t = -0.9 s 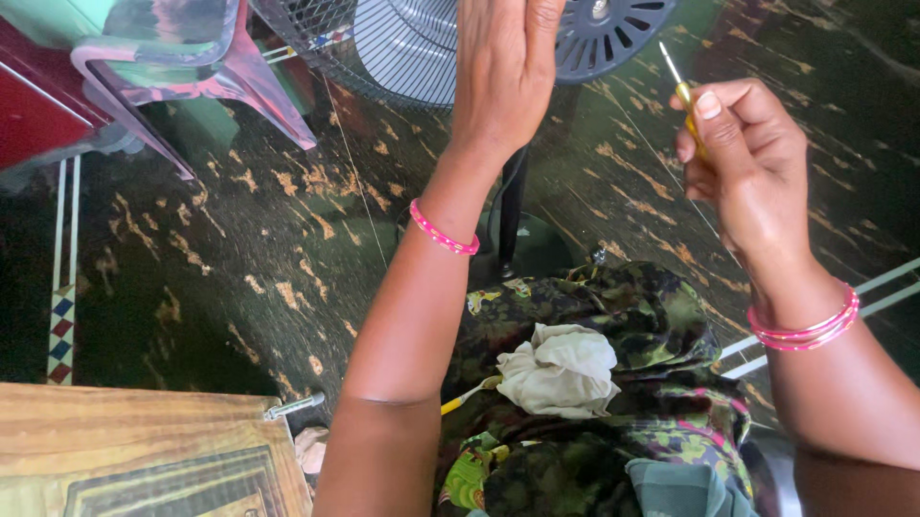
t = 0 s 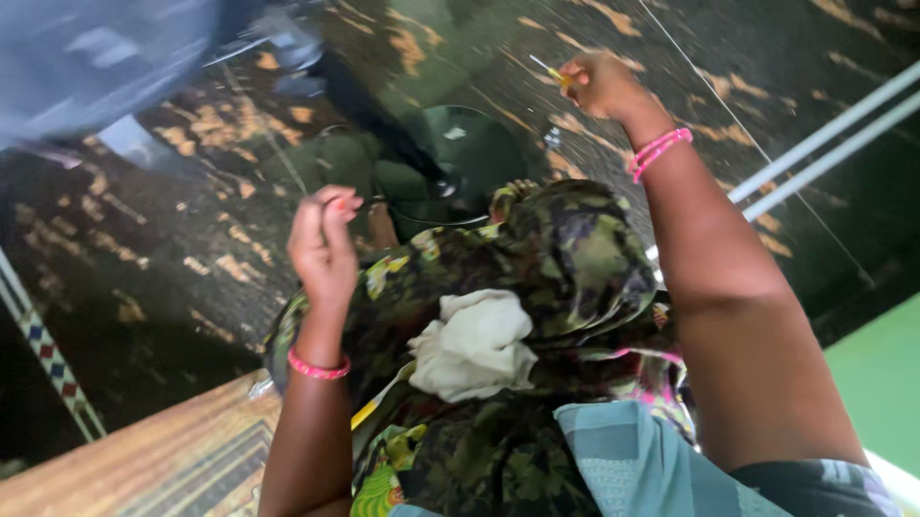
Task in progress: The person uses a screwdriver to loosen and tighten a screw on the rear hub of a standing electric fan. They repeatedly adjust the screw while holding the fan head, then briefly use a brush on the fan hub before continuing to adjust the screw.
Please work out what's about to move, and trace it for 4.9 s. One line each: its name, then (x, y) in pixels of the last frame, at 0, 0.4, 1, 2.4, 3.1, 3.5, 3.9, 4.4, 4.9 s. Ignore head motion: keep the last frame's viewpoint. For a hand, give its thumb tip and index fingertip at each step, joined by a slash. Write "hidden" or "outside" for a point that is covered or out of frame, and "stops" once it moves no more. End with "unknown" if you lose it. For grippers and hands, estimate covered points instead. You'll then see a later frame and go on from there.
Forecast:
yellow-handled screwdriver: (559, 78) (617, 141) (604, 174) hidden hidden hidden hidden hidden hidden
yellow and white toothbrush: (377, 401) (377, 401) (377, 401) (377, 401) (355, 399) (304, 299) (313, 264) (308, 225) (273, 2)
crumpled white cloth: (471, 346) (471, 346) (471, 346) (481, 315) (498, 350) (480, 327) (426, 417) stops
left hand: (333, 203)/(343, 196) (342, 207)/(346, 208) (358, 185)/(364, 187) (474, 351)/(449, 284) (481, 351)/(480, 307) (483, 356)/(466, 297) (378, 326)/(311, 294) (344, 269)/(347, 232) (385, 274)/(388, 253)
right hand: (567, 96)/(565, 77) (612, 151)/(614, 143) (603, 185)/(607, 174) (517, 140)/(514, 137) (381, 385)/(364, 375) (349, 288)/(329, 282) (343, 231)/(341, 237) (315, 275)/(312, 271) (329, 66)/(348, 67)

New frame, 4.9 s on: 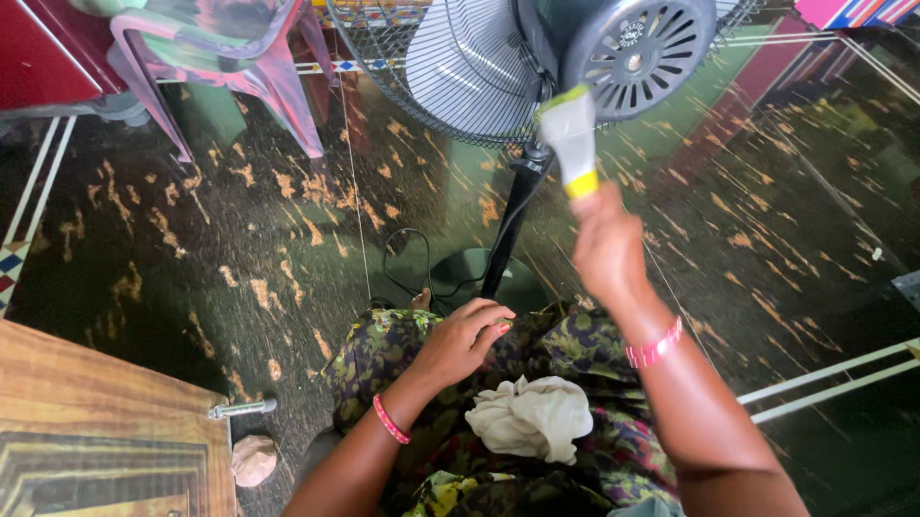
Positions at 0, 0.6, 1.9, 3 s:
yellow and white toothbrush: (578, 169) (629, 129) (610, 141) (610, 116)
black standing fan: (553, 86) (553, 86) (553, 86) (536, 92)
left hand: (502, 327)/(507, 316) (495, 326)/(501, 314) (487, 323)/(497, 310) outside/(553, 4)
right hand: (581, 204)/(582, 209) (604, 170)/(604, 179) (627, 173)/(612, 187) (615, 159)/(609, 159)

